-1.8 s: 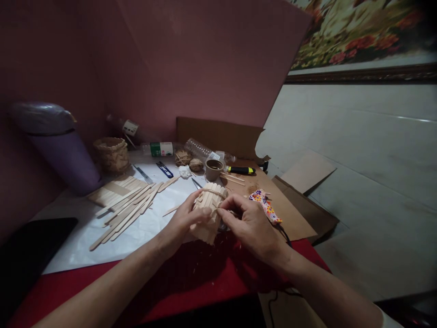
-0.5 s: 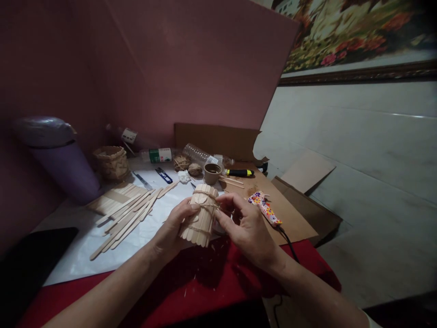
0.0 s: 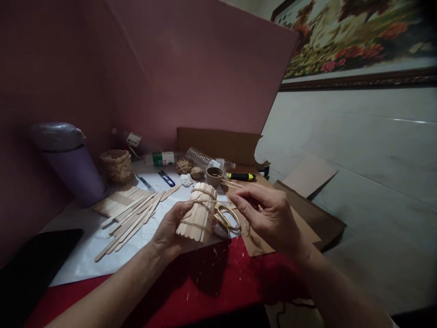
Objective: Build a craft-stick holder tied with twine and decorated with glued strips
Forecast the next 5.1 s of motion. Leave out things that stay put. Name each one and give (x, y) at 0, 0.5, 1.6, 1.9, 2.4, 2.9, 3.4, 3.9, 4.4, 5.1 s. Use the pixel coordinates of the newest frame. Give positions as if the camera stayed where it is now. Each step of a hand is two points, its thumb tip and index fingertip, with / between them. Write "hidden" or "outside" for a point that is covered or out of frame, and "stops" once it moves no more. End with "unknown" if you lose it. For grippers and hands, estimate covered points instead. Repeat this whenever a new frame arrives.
craft-stick holder: (197, 213) (189, 203) (197, 213) (197, 213) (199, 214) (202, 215) (207, 209) (206, 208) (204, 212) (205, 214)
twine strand: (216, 202) (212, 186) (201, 205) (203, 207) (202, 207) (208, 209) (213, 206) stops
left hand: (194, 202)/(208, 201) (184, 196)/(197, 190) (199, 204)/(197, 192) (199, 204)/(199, 193) (201, 206)/(199, 193) (196, 202)/(204, 192) (191, 198)/(203, 184) (190, 196)/(199, 185) (203, 203)/(203, 190) (207, 209)/(205, 193)
right hand: (232, 199)/(230, 201) (238, 182)/(233, 183) (209, 204)/(209, 210) (214, 208)/(208, 210) (209, 207)/(208, 210) (211, 207)/(213, 212) (221, 202)/(223, 204) (221, 202)/(224, 204) (217, 205)/(220, 207) (218, 208)/(219, 210)

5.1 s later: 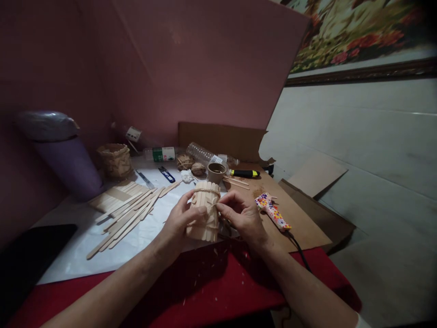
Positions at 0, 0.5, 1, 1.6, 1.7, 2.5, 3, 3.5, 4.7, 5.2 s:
craft-stick holder: (204, 211) (205, 213) (206, 214) (206, 214) (206, 215) (207, 218) (206, 220) (210, 228) (201, 210) (205, 217)
twine strand: (214, 205) (215, 206) (212, 214) (213, 208) (213, 208) (212, 211) (213, 201) (215, 193) (199, 189) (207, 194)
floral hot glue gun: (272, 210) (272, 210) (272, 210) (272, 210) (272, 210) (272, 210) (272, 210) (272, 210) (297, 192) (242, 224)
left hand: (207, 205)/(204, 189) (207, 209)/(206, 192) (206, 211)/(206, 193) (207, 212)/(206, 194) (207, 212)/(205, 194) (215, 214)/(207, 194) (212, 216)/(209, 195) (207, 221)/(220, 200) (199, 204)/(207, 190) (206, 209)/(207, 193)
right hand: (218, 205)/(219, 207) (219, 209)/(220, 206) (215, 214)/(215, 215) (221, 213)/(215, 211) (222, 213)/(216, 212) (220, 215)/(211, 214) (222, 200)/(213, 199) (219, 175)/(215, 176) (279, 203)/(283, 209) (245, 244)/(263, 263)

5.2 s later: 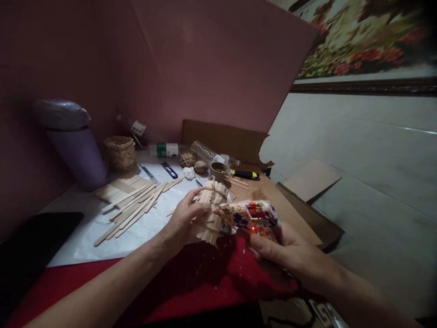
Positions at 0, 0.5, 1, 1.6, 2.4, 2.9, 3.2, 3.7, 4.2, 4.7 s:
floral hot glue gun: (251, 218) (244, 217) (241, 217) (242, 217) (247, 214) (248, 213) (259, 212) (256, 219) (248, 219) (249, 218)
right hand: (249, 237)/(263, 255) (242, 236)/(256, 250) (240, 237)/(252, 252) (241, 235)/(256, 253) (244, 232)/(258, 252) (245, 230)/(261, 252) (257, 232)/(264, 246) (253, 238)/(264, 254) (242, 238)/(253, 252) (243, 237)/(253, 249)

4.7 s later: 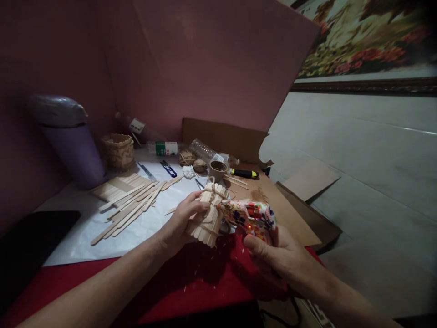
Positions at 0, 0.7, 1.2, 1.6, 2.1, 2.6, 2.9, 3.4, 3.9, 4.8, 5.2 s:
craft-stick holder: (208, 214) (207, 214) (207, 215) (207, 215) (207, 215) (207, 215) (207, 215) (207, 214) (207, 211) (211, 224) (209, 220)
twine strand: (212, 192) (212, 192) (212, 192) (212, 192) (212, 193) (212, 193) (212, 193) (212, 192) (209, 191) (216, 194) (217, 201)
floral hot glue gun: (249, 218) (249, 217) (247, 219) (247, 219) (248, 219) (247, 221) (247, 221) (257, 217) (280, 193) hidden hidden
right hand: (243, 236)/(253, 248) (243, 235)/(256, 252) (240, 238)/(250, 248) (241, 238)/(246, 247) (241, 237)/(242, 242) (243, 241)/(247, 255) (242, 240)/(251, 254) (250, 236)/(252, 248) (272, 200)/(272, 202) (226, 200)/(220, 203) (224, 202)/(225, 206)

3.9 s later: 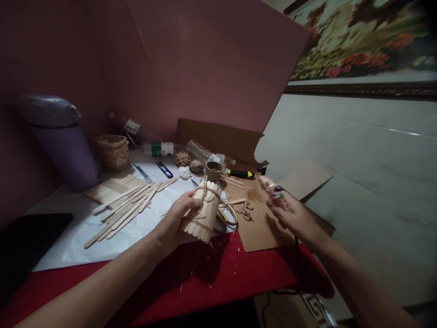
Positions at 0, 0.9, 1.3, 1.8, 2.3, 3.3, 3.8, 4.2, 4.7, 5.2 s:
craft-stick holder: (203, 211) (207, 224) (205, 220) (205, 217) stops
twine strand: (205, 191) (212, 194) (213, 201) (215, 210) (218, 214) stops
floral hot glue gun: (274, 192) hidden hidden (266, 206) stops
left hand: (202, 200)/(207, 194) (210, 212)/(212, 198) (210, 209)/(209, 195) (211, 206)/(205, 190) (210, 205)/(211, 193) (213, 207)/(212, 193) (215, 212)/(209, 190) (215, 213)/(209, 190) (211, 206)/(210, 189) (209, 203)/(209, 187)
right hand: (267, 199)/(267, 201) (221, 200)/(216, 203) (219, 202)/(221, 205) (222, 211)/(219, 214) (225, 214)/(223, 219) (225, 214)/(224, 220) (224, 212)/(223, 215) (225, 213)/(223, 214) (225, 213)/(224, 217) (223, 213)/(223, 219)

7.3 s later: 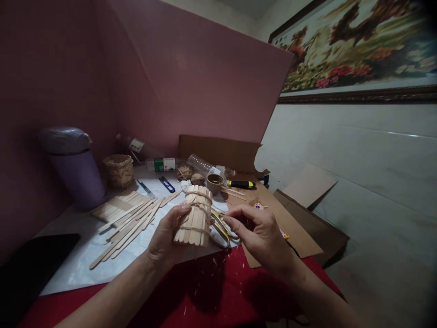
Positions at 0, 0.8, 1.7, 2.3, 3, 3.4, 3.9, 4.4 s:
twine strand: (212, 210) (205, 217) (204, 216) (206, 218) (214, 213) (207, 216) (208, 210) (205, 207)
left hand: (192, 204)/(203, 204) (190, 205)/(199, 200) (191, 208)/(199, 206) (191, 209)/(200, 208) (201, 212)/(201, 197) (205, 216)/(201, 195) (202, 211)/(201, 197) (198, 209)/(196, 194)
right hand: (228, 217)/(225, 222) (216, 234)/(212, 238) (217, 239)/(207, 232) (216, 235)/(209, 232) (228, 224)/(224, 220) (213, 219)/(211, 218) (222, 214)/(214, 213) (213, 208)/(211, 215)

